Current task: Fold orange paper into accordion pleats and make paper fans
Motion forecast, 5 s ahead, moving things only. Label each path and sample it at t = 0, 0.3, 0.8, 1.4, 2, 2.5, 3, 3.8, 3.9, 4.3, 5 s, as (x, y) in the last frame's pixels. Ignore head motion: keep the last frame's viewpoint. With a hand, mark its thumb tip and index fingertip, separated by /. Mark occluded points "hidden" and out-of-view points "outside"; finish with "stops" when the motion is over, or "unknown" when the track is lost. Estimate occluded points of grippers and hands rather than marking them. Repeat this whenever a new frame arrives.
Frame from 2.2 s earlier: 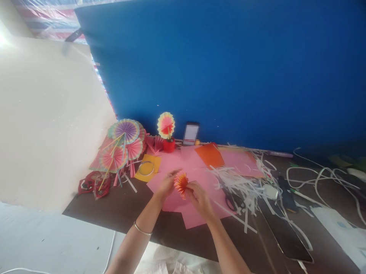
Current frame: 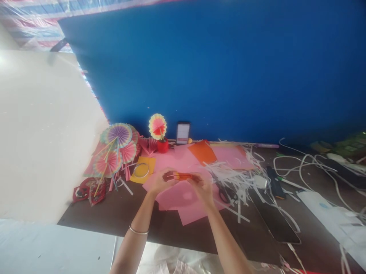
orange pleated paper fan: (182, 176) (182, 177) (185, 176) (184, 178) (185, 179) (185, 178) (185, 176) (186, 167) (184, 165) (183, 170) (185, 176)
left hand: (178, 181)/(177, 172) (178, 181)/(178, 174) (184, 183)/(182, 169) (181, 180)/(180, 174) (183, 180)/(183, 178) (185, 182)/(185, 175) (179, 175)/(178, 174) (181, 177)/(181, 174) (179, 174)/(180, 173) (173, 170)/(178, 169) (180, 177)/(178, 173)
right hand: (188, 178)/(189, 174) (189, 178)/(189, 175) (190, 177)/(191, 173) (189, 179)/(189, 176) (191, 177)/(190, 180) (194, 173)/(191, 179) (192, 175)/(193, 171) (199, 172)/(198, 172) (196, 172)/(195, 172) (189, 180)/(188, 175) (189, 174)/(189, 172)

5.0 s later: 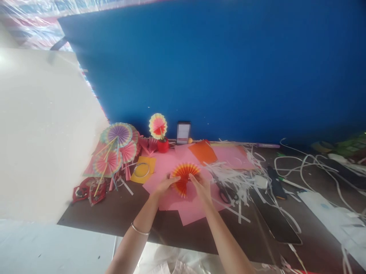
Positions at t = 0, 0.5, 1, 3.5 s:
orange pleated paper fan: (185, 176) (184, 173) (177, 172) (171, 170)
left hand: (180, 177)/(178, 173) (181, 176)/(179, 172) (175, 171)/(171, 166) (155, 176)/(159, 175)

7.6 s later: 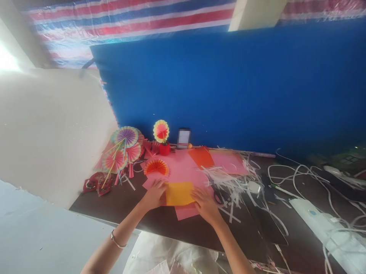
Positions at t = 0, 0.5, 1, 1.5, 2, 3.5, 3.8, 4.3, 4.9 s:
yellow paper sheet: (180, 193) (196, 182) (203, 171) (180, 175) (182, 176) (185, 174) (181, 177) (181, 181) (182, 181)
left hand: (167, 199)/(171, 185) (165, 194)/(166, 185) (171, 203)/(174, 200) (166, 188)/(169, 182) (169, 180)/(174, 178) (172, 179)/(170, 181) (171, 177)/(165, 176) (173, 179)/(169, 173) (171, 176)/(170, 174)
right hand: (199, 201)/(189, 196) (210, 193)/(207, 187) (216, 181)/(212, 174) (192, 185)/(186, 181) (194, 180)/(193, 180) (193, 178)/(193, 173) (190, 179)/(190, 177) (192, 178)/(192, 178) (192, 179)/(193, 177)

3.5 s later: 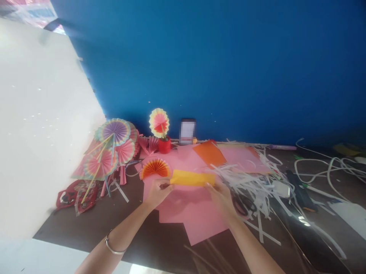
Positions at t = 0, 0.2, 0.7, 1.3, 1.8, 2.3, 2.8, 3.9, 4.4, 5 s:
yellow paper sheet: (193, 178) (188, 182) (188, 186) (189, 186) (189, 187) (190, 189) (190, 189) (190, 193) (191, 198) (190, 197)
left hand: (176, 185)/(173, 187) (175, 183)/(166, 181) (178, 184)/(171, 177) (174, 181)/(172, 177) (174, 181)/(174, 177) (175, 183)/(177, 181) (175, 185)/(177, 181) (175, 188)/(177, 190) (173, 196)/(177, 195) (182, 193)/(185, 196)
right hand: (205, 183)/(202, 176) (201, 185)/(199, 181) (202, 183)/(201, 182) (203, 184)/(203, 181) (203, 184)/(203, 182) (205, 184)/(205, 182) (205, 183)/(206, 182) (205, 184)/(203, 183) (203, 185)/(202, 184) (202, 186)/(202, 185)

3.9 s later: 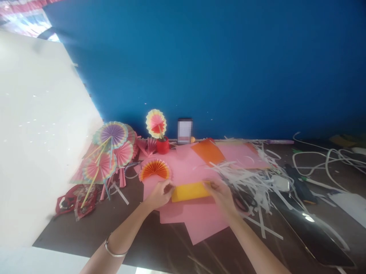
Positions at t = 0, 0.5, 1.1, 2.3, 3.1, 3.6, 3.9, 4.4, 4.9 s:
yellow paper sheet: (190, 192) (191, 197) (189, 196) (190, 186) (191, 190) (192, 191) (191, 186) (192, 189) (189, 180)
left hand: (174, 188)/(176, 190) (173, 196)/(177, 194) (181, 192)/(185, 195) (184, 186)/(186, 186) (184, 190)/(185, 190) (185, 191)/(186, 190) (183, 187)/(185, 192) (185, 188)/(186, 195) (185, 188)/(183, 197)
right hand: (204, 182)/(202, 181) (202, 183)/(201, 182) (201, 184)/(201, 183) (195, 185)/(193, 185) (206, 179)/(201, 180) (208, 178)/(202, 177) (197, 184)/(194, 183) (193, 185)/(193, 187) (192, 186)/(193, 190)

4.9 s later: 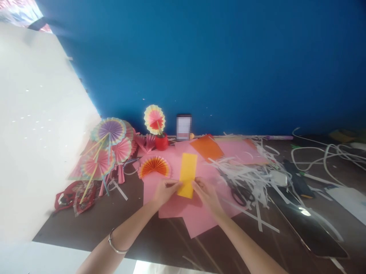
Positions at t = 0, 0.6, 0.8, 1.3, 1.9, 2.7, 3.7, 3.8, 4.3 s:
yellow paper sheet: (188, 175) (184, 172) (184, 172) (182, 171) (183, 171) (194, 186) (193, 181) (192, 181) (188, 181)
left hand: (183, 183)/(182, 192) (180, 181)/(179, 186) (180, 181)/(179, 186) (180, 181)/(179, 183) (183, 184)/(181, 189) (188, 198)/(188, 197) (178, 182)/(181, 181) (177, 180)/(178, 176) (176, 180)/(173, 171)
right hand: (191, 182)/(191, 185) (188, 183)/(188, 187) (189, 182)/(187, 186) (188, 183)/(187, 188) (190, 182)/(190, 189) (199, 177)/(203, 188) (204, 176)/(203, 174) (202, 176)/(203, 177) (200, 178)/(199, 177)

